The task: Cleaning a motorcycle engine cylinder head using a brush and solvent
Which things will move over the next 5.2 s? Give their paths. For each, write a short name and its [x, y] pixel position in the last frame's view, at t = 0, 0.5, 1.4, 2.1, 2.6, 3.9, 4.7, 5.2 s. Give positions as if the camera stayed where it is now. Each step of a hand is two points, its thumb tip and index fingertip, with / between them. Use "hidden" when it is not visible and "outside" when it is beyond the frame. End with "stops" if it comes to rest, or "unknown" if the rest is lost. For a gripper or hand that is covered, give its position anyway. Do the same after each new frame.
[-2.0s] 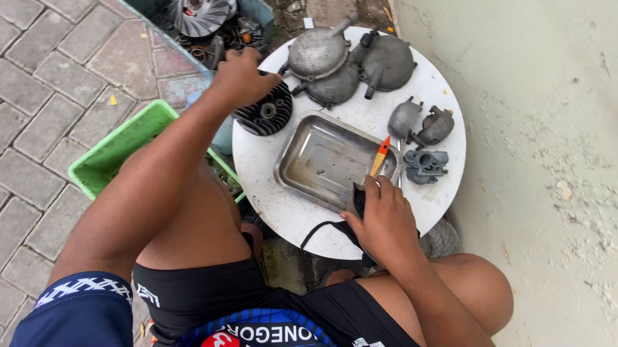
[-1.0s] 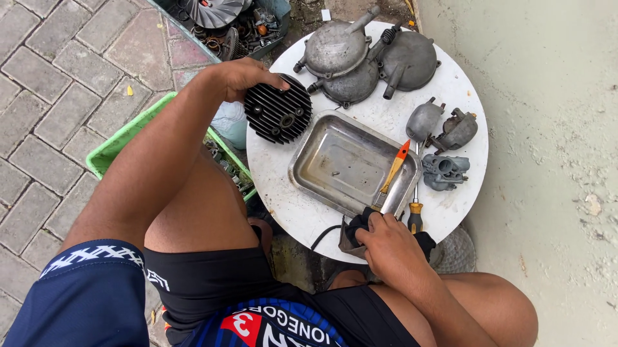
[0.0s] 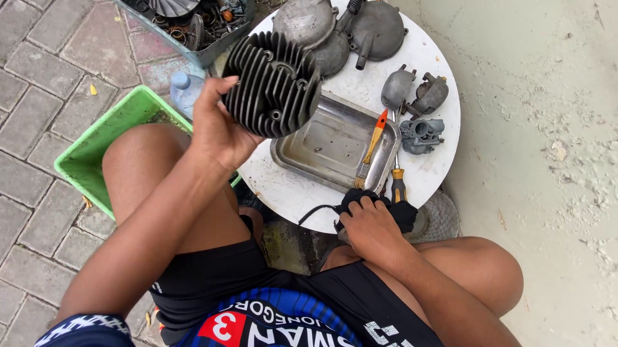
black finned cylinder head: [271, 85] [324, 126] [307, 140] [234, 135] [227, 135] [258, 118] [330, 125] [332, 128]
plastic bottle with blue cap: [188, 96] [188, 96] [188, 96] [188, 96] [190, 104] [335, 251] [367, 251] [362, 252]
black and grey cloth with strap: [377, 213] [392, 222] stops
left hand: [234, 75]/[252, 86] [300, 138]/[311, 122] [254, 113]/[296, 131] [170, 122]/[209, 116] [166, 123]/[201, 121] [208, 102]/[248, 94] [305, 101]/[324, 108] [332, 128]/[333, 118]
right hand: [350, 229]/[347, 219] [364, 174]/[350, 155] [375, 137]/[341, 127] [271, 94]/[262, 87] [264, 121]/[259, 109] [349, 293]/[330, 263] [377, 274]/[368, 250] [377, 284]/[366, 247]

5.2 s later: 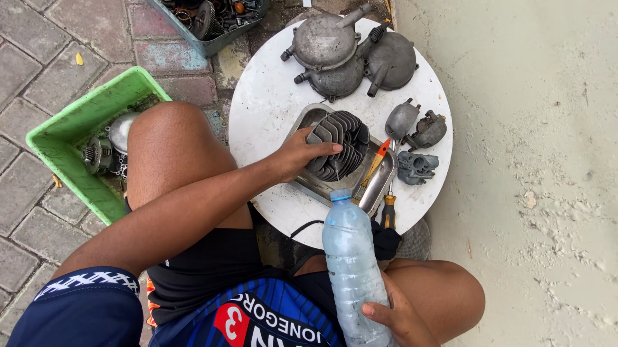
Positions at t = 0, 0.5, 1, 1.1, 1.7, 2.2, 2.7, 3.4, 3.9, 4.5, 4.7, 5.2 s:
black finned cylinder head: [337, 146] [334, 149] [330, 148] [330, 148] [341, 165] [338, 167] [330, 148] [324, 140] [326, 150] [324, 152] [310, 145] [195, 113]
plastic bottle with blue cap: [354, 272] [363, 276] [354, 282] [355, 282] [369, 285] [363, 283] [362, 280] [357, 282] [339, 279] [366, 278] [364, 248] [323, 131]
left hand: [339, 147]/[340, 137] [329, 144]/[334, 141] [319, 132]/[328, 138] [322, 137]/[328, 140] [331, 198]/[340, 162] [330, 172]/[331, 174] [338, 162]/[324, 145] [309, 110]/[315, 120] [313, 116]/[319, 128] [320, 126]/[315, 130] [302, 117]/[290, 126] [164, 89]/[168, 100]
right hand: [365, 304]/[353, 264] [371, 299]/[365, 271] [360, 309]/[346, 267] [362, 310]/[347, 268] [381, 312]/[365, 288] [379, 307]/[359, 289] [374, 309]/[361, 281] [366, 301]/[353, 263] [345, 296]/[335, 262] [366, 313]/[344, 264] [343, 289]/[349, 227] [282, 166]/[335, 122]

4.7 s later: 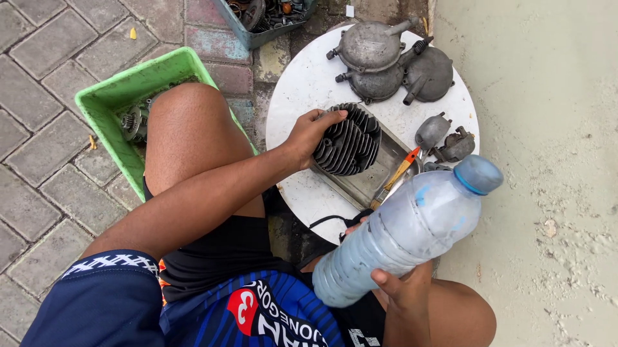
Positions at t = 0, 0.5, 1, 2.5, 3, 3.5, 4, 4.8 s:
black finned cylinder head: [347, 140] [248, 93] [183, 101] [257, 119] [311, 143] [351, 144] [349, 144] [356, 149]
plastic bottle with blue cap: [401, 234] [381, 121] [267, 15] [237, 82] stops
paintbrush with orange-tipped handle: [398, 174] [398, 174] [398, 174] [398, 174] [398, 174] [401, 173] [393, 215] [380, 229]
left hand: [344, 112]/[331, 119] [226, 66]/[225, 77] [151, 76]/[154, 89] [229, 94]/[227, 104] [294, 116]/[293, 122] [341, 112]/[336, 126] [327, 117]/[332, 127] [331, 122]/[333, 132]
right hand: [372, 272]/[379, 219] [325, 151]/[381, 117] [242, 38]/[299, 19] [216, 230]/[224, 222] [398, 169]/[410, 200] [395, 169]/[399, 186] [388, 214]/[395, 211] [376, 227]/[379, 231]

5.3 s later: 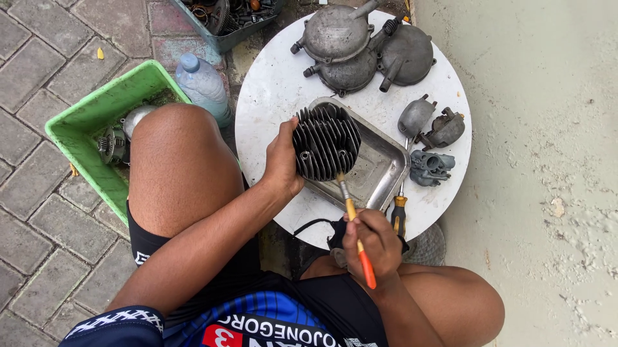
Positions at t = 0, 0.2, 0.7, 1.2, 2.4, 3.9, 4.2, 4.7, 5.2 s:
black finned cylinder head: [326, 143] [326, 144] [328, 144] [330, 154] [327, 162] [319, 150] [321, 153] [327, 154] [337, 156]
paintbrush with orange-tipped handle: [355, 229] [361, 226] [369, 223] [423, 208] [390, 232] [355, 241] [345, 239] [360, 229] [393, 216]
left hand: [294, 120]/[300, 129] [295, 121]/[302, 131] [298, 121]/[301, 129] [302, 131]/[313, 130] [304, 132]/[316, 134] [289, 123]/[306, 125] [292, 126]/[307, 132] [305, 136]/[311, 129] [306, 144]/[322, 146]
right hand: [349, 225]/[355, 238] [356, 221]/[354, 223] [366, 212]/[367, 219] [432, 200]/[424, 209] [387, 225]/[389, 235] [352, 247]/[356, 246] [340, 235]/[347, 245] [355, 222]/[357, 228] [400, 213]/[395, 210]

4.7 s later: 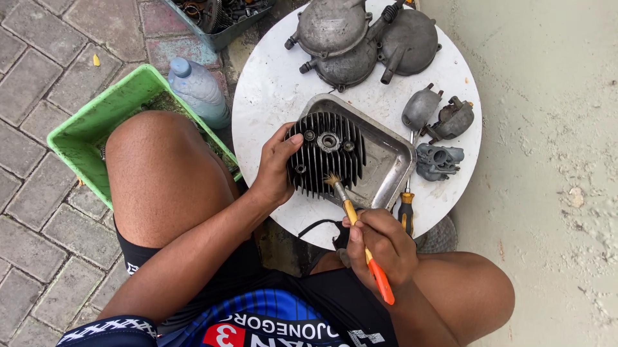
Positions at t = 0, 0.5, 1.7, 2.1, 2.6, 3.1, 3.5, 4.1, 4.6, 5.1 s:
black finned cylinder head: [324, 154] [336, 155] [340, 164] [345, 165] [342, 162] [346, 166] [346, 166] [347, 170] [343, 170] [342, 174]
paintbrush with orange-tipped handle: [360, 236] [395, 222] [417, 192] [426, 187] [410, 228] [365, 214] [360, 221] [355, 218] [353, 226] [414, 219]
left hand: [300, 138]/[307, 128] [303, 145]/[319, 145] [297, 140]/[342, 139] [294, 145]/[350, 144] [298, 143]/[347, 144] [306, 144]/[339, 136] [304, 144]/[344, 137] [301, 156]/[338, 134] [302, 156]/[345, 130] [303, 160]/[344, 137]
right hand: [355, 228]/[357, 234] [402, 217]/[397, 214] [424, 190]/[421, 188] [433, 186]/[430, 184] [414, 228]/[413, 220] [360, 204]/[360, 212] [352, 208]/[351, 219] [347, 214]/[347, 213] [345, 219]/[347, 223] [428, 199]/[408, 211]

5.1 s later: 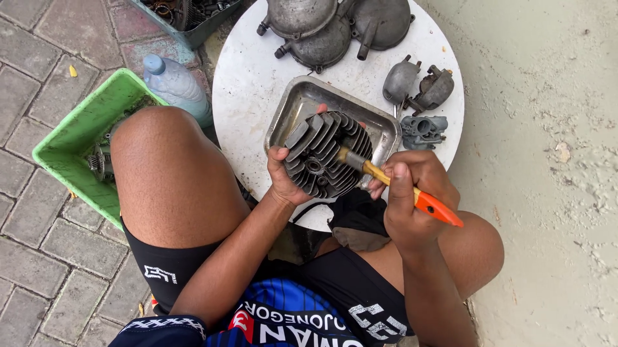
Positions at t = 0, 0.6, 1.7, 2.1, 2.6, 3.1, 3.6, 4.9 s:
black finned cylinder head: [327, 154] [329, 154] [327, 147] [319, 143] [318, 144] [332, 153] [331, 154] [330, 157]
paintbrush with orange-tipped handle: [396, 184] [391, 189] [358, 190] [368, 181] [366, 194] [392, 169] [389, 168] [391, 159]
left hand: [287, 144]/[325, 118] [287, 143]/[327, 115] [300, 141]/[329, 112] [295, 137]/[318, 110] [301, 143]/[316, 111] [316, 168]/[319, 108] [320, 165]/[322, 109] [321, 173]/[326, 112]
right hand: [407, 162]/[390, 177] [397, 171]/[385, 187] [353, 176]/[355, 188] [370, 175]/[366, 179] [372, 183]/[366, 187] [407, 148]/[384, 162] [397, 150]/[388, 164] [401, 151]/[397, 156]

